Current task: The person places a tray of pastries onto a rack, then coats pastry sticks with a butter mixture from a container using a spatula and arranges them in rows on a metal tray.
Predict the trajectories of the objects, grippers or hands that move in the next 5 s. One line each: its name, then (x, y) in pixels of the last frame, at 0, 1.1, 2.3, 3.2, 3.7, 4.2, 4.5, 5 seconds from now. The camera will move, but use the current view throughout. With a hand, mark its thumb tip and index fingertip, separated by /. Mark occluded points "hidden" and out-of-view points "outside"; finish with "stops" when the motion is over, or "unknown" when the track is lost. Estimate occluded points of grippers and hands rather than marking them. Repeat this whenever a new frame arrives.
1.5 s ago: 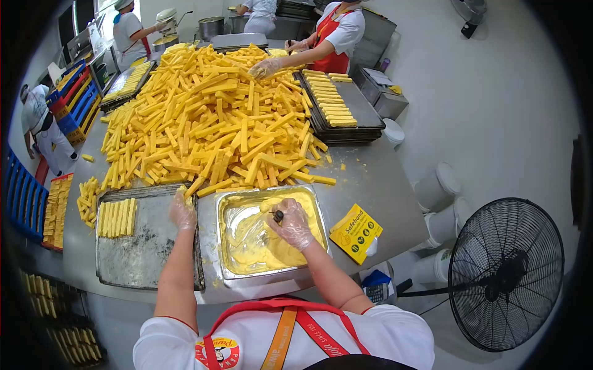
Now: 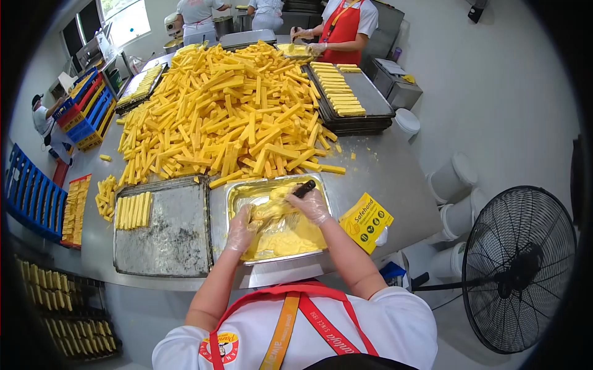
black-handled spatula: (296, 193) (298, 199) (299, 203) (291, 204) (303, 202) (301, 202) (301, 199) (311, 205)
yellow pastry stick: (265, 213) (244, 216) (150, 208) stops
yellow pastry stick: hidden hidden (214, 170) (264, 213) (263, 215) (266, 214) (265, 213) (180, 201)
left hand: (259, 221)/(255, 209) (233, 219)/(228, 216) (216, 185)/(216, 180) (260, 224)/(255, 213) (254, 223)/(250, 220) (256, 229)/(253, 222) (258, 232)/(254, 221) (178, 217)/(175, 216)
right hand: (287, 198)/(290, 197) (289, 201)/(293, 200) (290, 209)/(293, 204) (288, 205)/(289, 199) (296, 202)/(299, 200) (296, 201)/(299, 201) (294, 197)/(298, 198) (305, 205)/(308, 202)

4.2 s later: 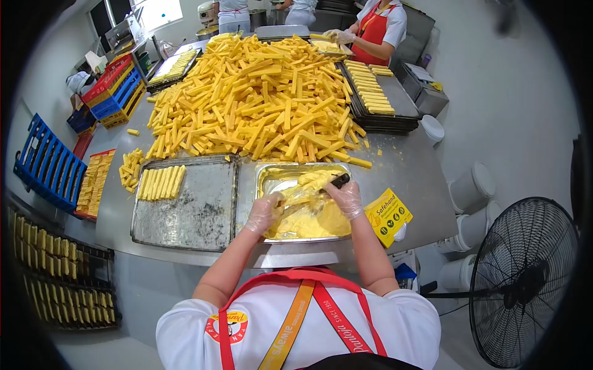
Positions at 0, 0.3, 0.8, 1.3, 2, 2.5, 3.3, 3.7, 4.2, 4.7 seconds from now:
black-handled spatula: (330, 186) (330, 184) (339, 191) (321, 200) (348, 182) (339, 184) (327, 188) (320, 192) (330, 192) (333, 195)
yellow pastry stick: (295, 195) (294, 194) (212, 174) (184, 181) stops
yellow pastry stick: hidden hidden hidden hidden (287, 150) (308, 191) (296, 201) (295, 198) (278, 208) (189, 181)
left hand: (284, 208)/(282, 201) (285, 212)/(283, 200) (208, 189)/(205, 189) (184, 196)/(176, 193) (293, 156)/(287, 149) (288, 200)/(289, 192) (286, 215)/(285, 204) (283, 213)/(279, 202) (267, 211)/(263, 208) (188, 194)/(185, 194)
right hand: (326, 184)/(328, 185) (324, 181)/(327, 183) (333, 190)/(336, 188) (312, 200)/(315, 197) (338, 182)/(344, 182) (330, 185)/(334, 180) (322, 186)/(324, 186) (316, 192)/(319, 190) (324, 193)/(326, 190) (326, 192)/(329, 192)

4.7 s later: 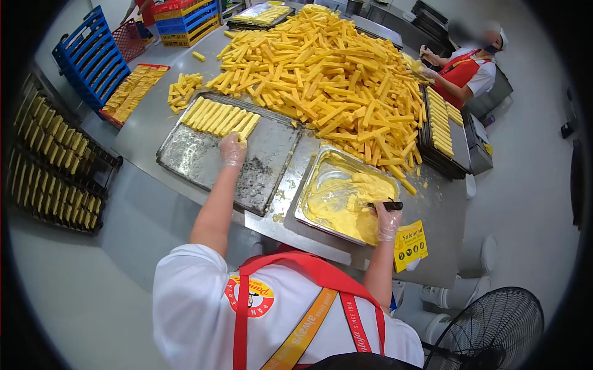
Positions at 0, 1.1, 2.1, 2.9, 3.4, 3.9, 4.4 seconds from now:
black-handled spatula: (382, 205) (376, 218) (385, 197) (382, 201) (367, 207) (364, 203) (394, 196)
yellow pastry stick: hidden (335, 137) (345, 188) (283, 140) (258, 131) stops
left hand: (241, 140)/(238, 138) (324, 144)/(323, 135) (332, 196)/(336, 186) (277, 151)/(273, 149) (253, 149)/(242, 139) (323, 135)/(321, 129) (326, 136)/(324, 129)
right hand: (378, 200)/(380, 201) (373, 217)/(375, 215) (381, 193)/(385, 190) (378, 198)/(382, 195) (359, 206)/(363, 204) (364, 202)/(367, 201) (388, 194)/(392, 193)

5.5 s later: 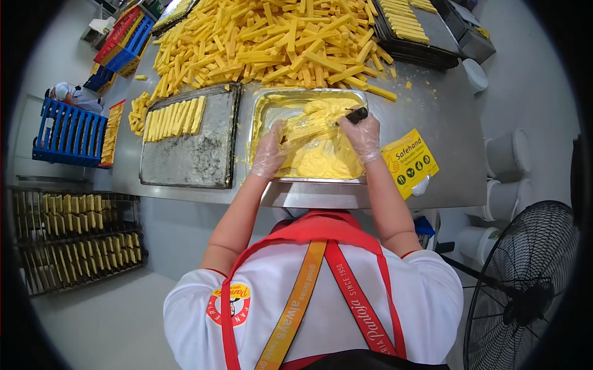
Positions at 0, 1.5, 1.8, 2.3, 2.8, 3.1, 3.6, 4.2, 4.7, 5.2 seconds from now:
black-handled spatula: (348, 118) (326, 137) (315, 135) (340, 116) (324, 137) (353, 111) (337, 123) (342, 122) (343, 129) (300, 151)
yellow pastry stick: (303, 132) (204, 113) stops
yellow pastry stick: hidden hidden hidden hidden (265, 57) (293, 124) (296, 132) (297, 133) (227, 104) (213, 110)
left hand: (289, 142)/(283, 122) (202, 128)/(197, 131) (204, 121)/(189, 120) (279, 76)/(282, 61) (250, 62)/(252, 51) (272, 129)/(272, 114) (281, 142)/(273, 120) (284, 142)/(279, 138) (216, 124)/(212, 123) (208, 130)/(197, 126)
right hand: (341, 119)/(348, 119) (318, 138)/(324, 134) (309, 136)/(311, 133) (330, 118)/(337, 115) (316, 136)/(323, 128) (343, 115)/(351, 109) (327, 124)/(329, 120) (333, 124)/(338, 117) (335, 126)/(342, 125) (292, 152)/(298, 147)

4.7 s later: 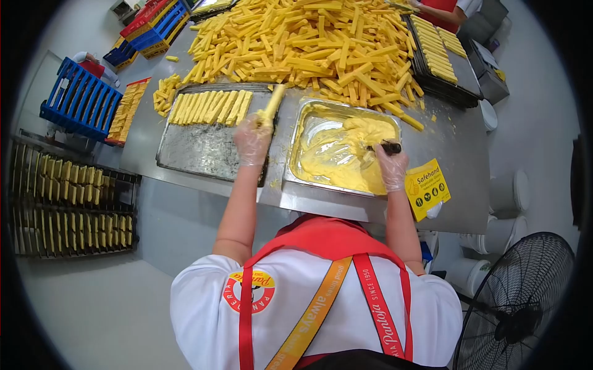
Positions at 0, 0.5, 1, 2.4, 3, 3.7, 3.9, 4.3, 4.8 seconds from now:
black-handled spatula: (383, 148) (348, 161) (349, 146) (388, 137) (381, 136) (378, 124) (383, 131) (376, 138) (352, 141)
yellow pastry stick: (273, 103) (253, 106) stops
yellow pastry stick: hidden hidden (297, 62) (342, 139) (341, 143) (335, 137) (303, 117) (260, 107) hidden
left hand: (267, 120)/(262, 117) (248, 125)/(239, 118) (285, 66)/(286, 64) (330, 147)/(325, 134) (325, 150)/(325, 139) (318, 149)/(322, 139) (294, 131)/(290, 124) (259, 124)/(250, 124) (297, 76)/(284, 69)
right hand: (377, 145)/(381, 145) (341, 160)/(347, 157) (344, 150)/(348, 146) (383, 137)/(383, 133) (379, 133)/(381, 136) (372, 121)/(375, 120) (378, 128)/(381, 123) (369, 136)/(373, 136) (350, 138)/(354, 133)

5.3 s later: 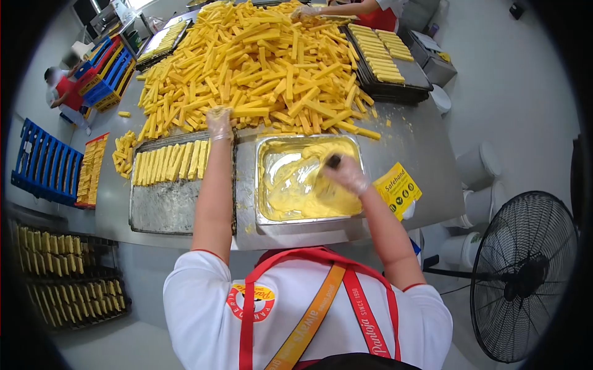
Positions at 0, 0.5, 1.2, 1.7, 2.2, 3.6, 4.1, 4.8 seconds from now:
black-handled spatula: (330, 165) (346, 157) (342, 154) (336, 159) (334, 159) (334, 183) (351, 155) (340, 156)
yellow pastry stick: (248, 112) (301, 174) (303, 170) (296, 172) (284, 178) (222, 156) stops
yellow pastry stick: hidden hidden hidden hidden hidden (251, 125) (300, 176) (299, 172)
left hand: (229, 106)/(225, 108) (288, 181)/(284, 170) (293, 183)/(285, 172) (287, 188)/(288, 180) (272, 191)/(269, 185) (241, 130)/(241, 123) (292, 182)/(288, 168) (289, 185)/(283, 179)
right hand: (324, 171)/(328, 168) (340, 162)/(345, 156) (337, 156)/(340, 155) (332, 159)/(332, 156) (326, 158)/(329, 155) (329, 190)/(332, 184) (345, 160)/(349, 158) (333, 156)/(335, 154)

